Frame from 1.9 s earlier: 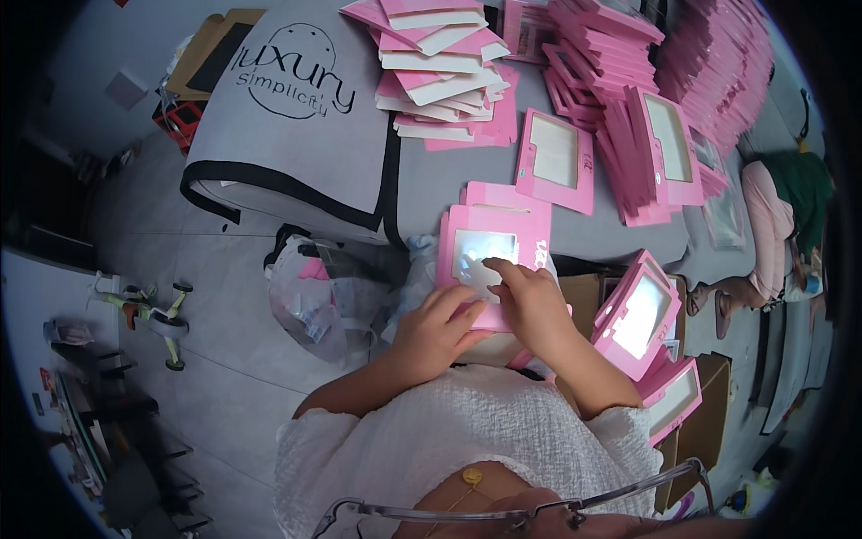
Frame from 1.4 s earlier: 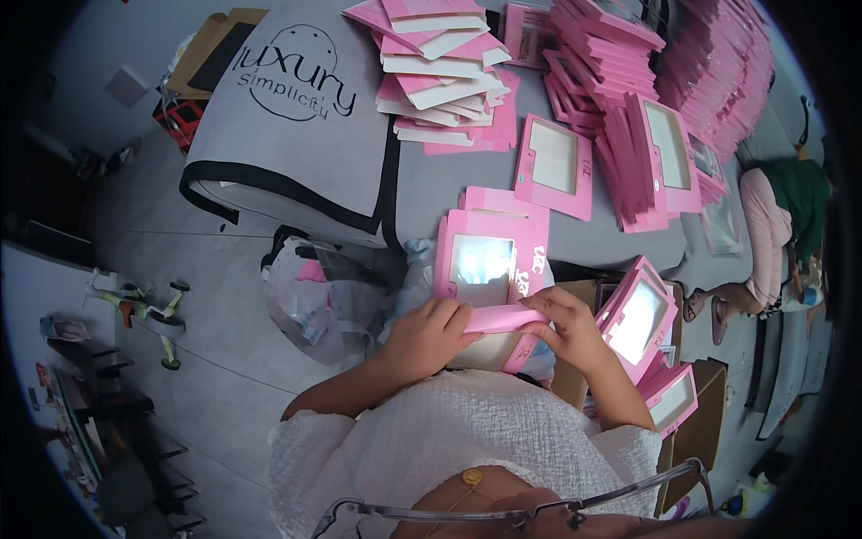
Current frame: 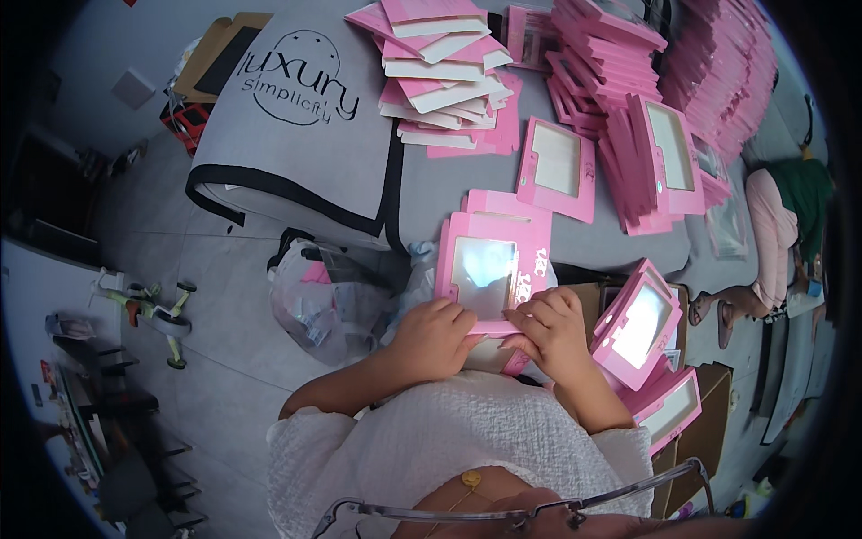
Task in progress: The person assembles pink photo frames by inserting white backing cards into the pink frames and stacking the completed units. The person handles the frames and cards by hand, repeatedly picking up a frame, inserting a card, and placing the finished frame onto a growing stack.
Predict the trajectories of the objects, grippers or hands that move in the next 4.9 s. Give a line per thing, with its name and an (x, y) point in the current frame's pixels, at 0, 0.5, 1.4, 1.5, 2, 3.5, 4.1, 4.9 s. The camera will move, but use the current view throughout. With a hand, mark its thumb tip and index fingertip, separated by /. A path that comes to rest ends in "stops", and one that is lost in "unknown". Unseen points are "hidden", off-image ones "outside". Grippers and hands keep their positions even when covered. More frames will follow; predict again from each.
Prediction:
pink window box: (490, 348) (482, 345) (469, 333) (468, 337) (466, 350) (483, 334) (548, 148) (548, 148)
pink window box: (486, 269) (486, 269) (486, 269) (486, 269) (486, 269) (486, 269) (484, 282) (484, 289)
left hand: (478, 339)/(465, 325) (466, 332)/(463, 316) (451, 316)/(451, 293) (451, 321)/(450, 294) (451, 337)/(455, 306) (438, 315)/(438, 294) (458, 265)/(437, 241) (441, 276)/(454, 262)
right hand: (513, 332)/(517, 314) (500, 334)/(499, 320) (484, 320)/(480, 301) (483, 324)/(480, 308) (476, 347)/(470, 330) (533, 318)/(544, 277) (565, 238)/(574, 222) (533, 276)/(527, 263)

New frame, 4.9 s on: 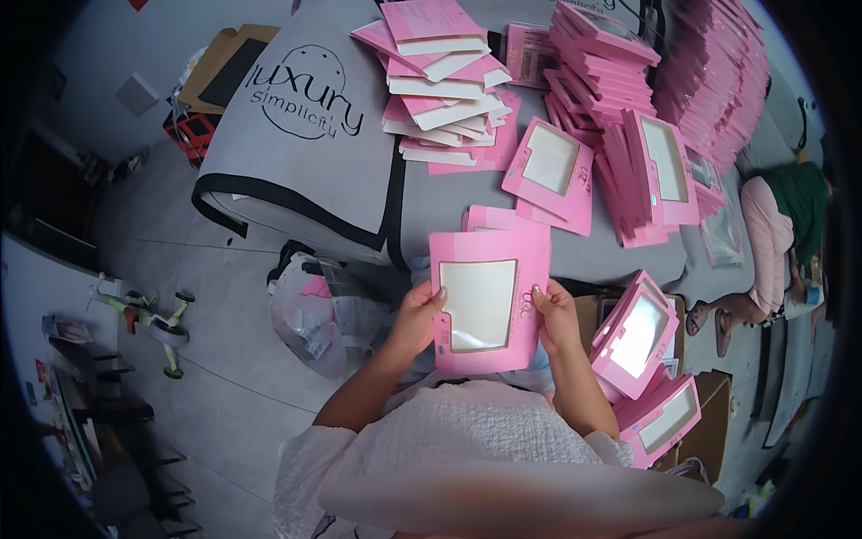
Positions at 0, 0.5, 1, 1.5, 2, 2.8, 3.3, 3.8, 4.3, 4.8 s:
pink window box: (485, 302) (485, 310) (485, 333) (481, 343) (474, 337) (489, 346) (489, 350) (487, 355) (484, 340) (476, 350)
left hand: (443, 289)/(455, 275) (440, 279)/(431, 248) (448, 311)/(447, 303) (452, 334)/(449, 307) (442, 342)/(451, 312) (486, 348)/(492, 313) (479, 348)/(468, 333) (458, 356)/(443, 345) (457, 338)/(456, 317) (457, 353)/(458, 323)
right hand: (533, 289)/(526, 276) (533, 286)/(546, 249) (529, 295)/(534, 282) (471, 309)/(461, 287) (505, 341)/(502, 309) (515, 318)/(505, 311) (511, 348)/(511, 318) (536, 357)/(540, 339) (489, 337)/(483, 313) (477, 341)/(480, 334)

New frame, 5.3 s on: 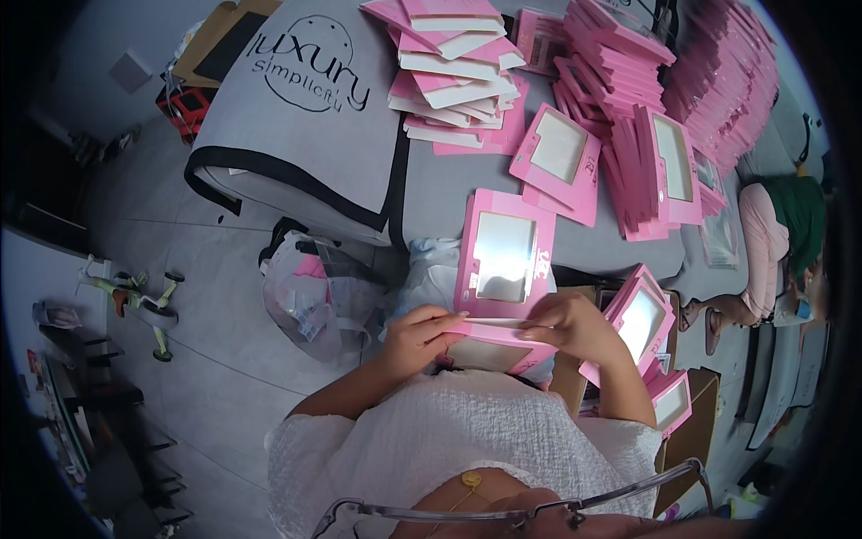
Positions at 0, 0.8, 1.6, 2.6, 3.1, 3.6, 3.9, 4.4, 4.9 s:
pink window box: (492, 346) (499, 341) (561, 151) (555, 126) stops
pink window box: (504, 255) (504, 255) (505, 257) (498, 281) (495, 291) (495, 304) (495, 321) (492, 331) (490, 333)
left hand: (457, 336)/(464, 315) (459, 334)/(467, 313) (472, 248)/(450, 221) (459, 265)/(449, 236) (445, 270)/(455, 254) (443, 271)/(442, 247) (453, 294)/(456, 284) (453, 325)/(449, 293) (457, 337)/(468, 305)
right hand: (525, 337)/(529, 330) (545, 318)/(547, 317) (592, 192)/(607, 187) (557, 274)/(538, 252) (538, 281)/(539, 259) (537, 293)/(548, 263) (551, 288)/(553, 278) (473, 293)/(467, 267) (517, 291)/(521, 284)

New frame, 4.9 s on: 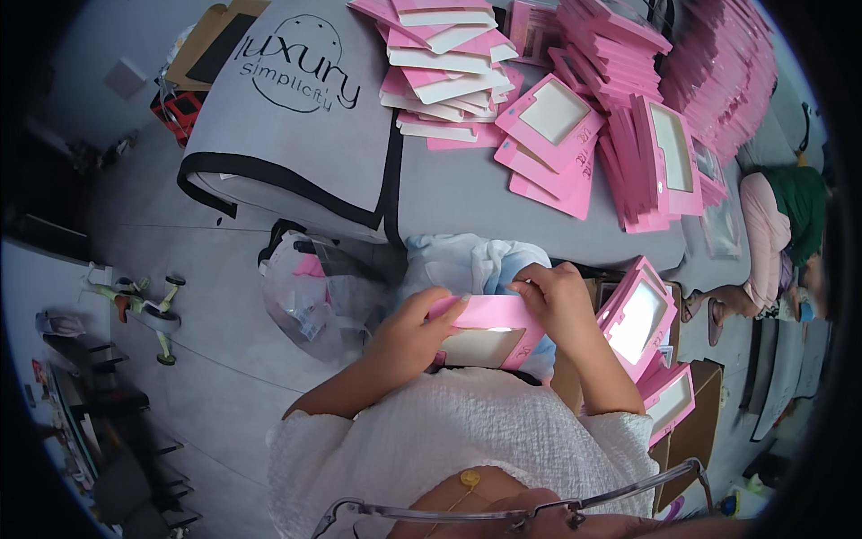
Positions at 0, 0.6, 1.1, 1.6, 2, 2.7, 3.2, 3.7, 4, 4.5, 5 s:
left hand: (454, 334)/(464, 302) (492, 334)/(493, 294) (478, 332)/(471, 311) (484, 342)/(463, 323) (480, 339)/(472, 309) (479, 336)/(470, 321) (471, 335)/(464, 324) (456, 326)/(458, 305) (454, 331)/(457, 306) (452, 330)/(455, 311) (449, 332)/(451, 314)
right hand: (513, 287)/(518, 280) (510, 299)/(504, 276) (512, 326)/(507, 292) (523, 333)/(521, 300) (540, 323)/(540, 311) (511, 342)/(515, 321) (515, 338)/(506, 317) (481, 326)/(478, 305) (477, 329)/(474, 317) (509, 330)/(513, 320) (542, 313)/(541, 290)

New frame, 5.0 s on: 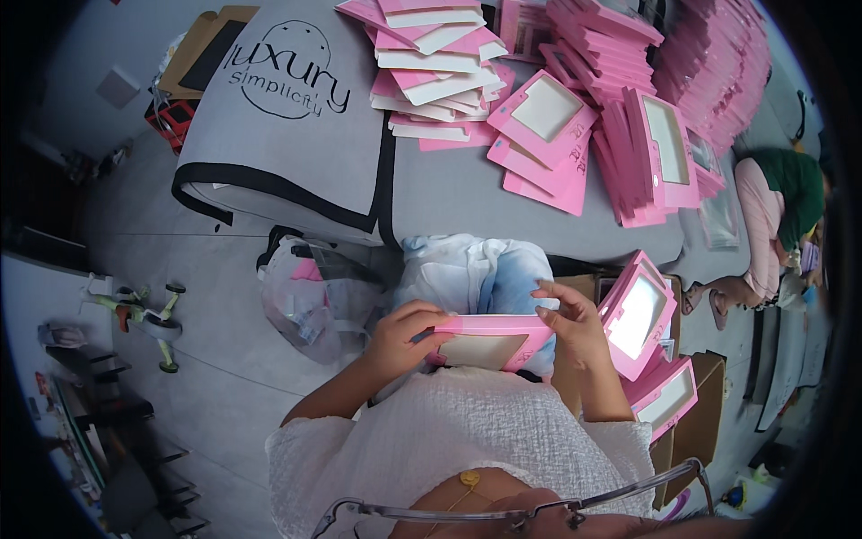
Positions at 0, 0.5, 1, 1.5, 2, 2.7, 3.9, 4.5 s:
pink window box: (488, 342) (515, 229) (539, 130) stops
bunch of flat pink boxes: (427, 26) (427, 26) (427, 26) (418, 17) (421, 12) (446, 156) (485, 286) (505, 305)
pink window box: hidden hidden hidden hidden hidden hidden (489, 300) (518, 324)
left hand: (447, 333)/(448, 315) (410, 213)/(418, 193) (360, 135)/(369, 128) outside/(374, 11) (383, 22)/(380, 17) (394, 141)/(413, 140) (445, 279)/(441, 252) (465, 337)/(461, 303)
right hand: (540, 312)/(539, 288) (550, 260)/(563, 231) (530, 95)/(539, 81) outside/(469, 23) (459, 22)/(459, 9) (548, 126)/(506, 115) (531, 268)/(532, 243) (533, 331)/(563, 293)

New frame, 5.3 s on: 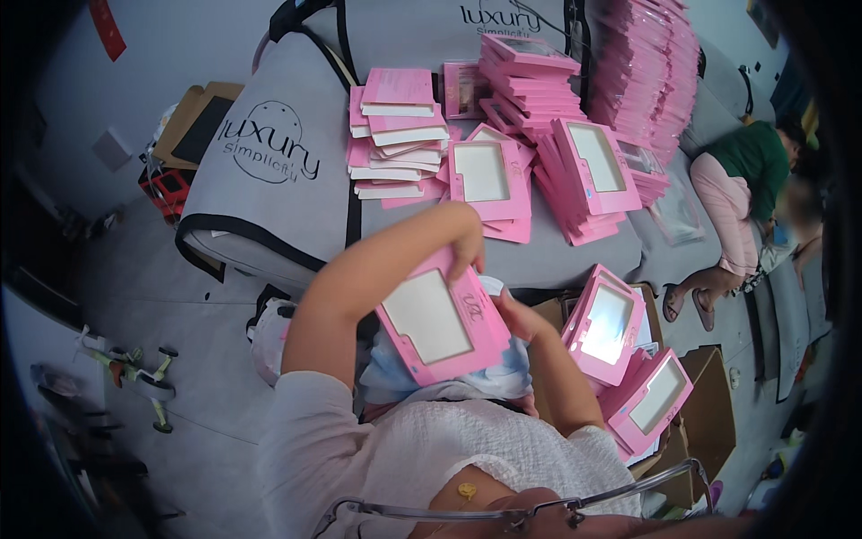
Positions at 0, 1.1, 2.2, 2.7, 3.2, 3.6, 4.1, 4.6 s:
bunch of flat pink boxes: (444, 317) (433, 260) stops
pink window box: (436, 317) (407, 289) (448, 308) (444, 310) (419, 305) (427, 308) (433, 315) (438, 326)
left hand: (439, 285)/(473, 270) (321, 425)/(377, 410) (414, 309)/(404, 278) (417, 314)/(416, 295) (427, 331)/(410, 291) (452, 345)/(438, 309) (446, 354)/(426, 336) (453, 355)/(425, 345)
right hand: (503, 287)/(473, 292) (522, 324)/(521, 311) (506, 291)/(500, 281) (492, 274)/(484, 265) (446, 296)/(426, 261) (443, 301)/(425, 270) (487, 355)/(487, 319) (480, 356)/(477, 335)

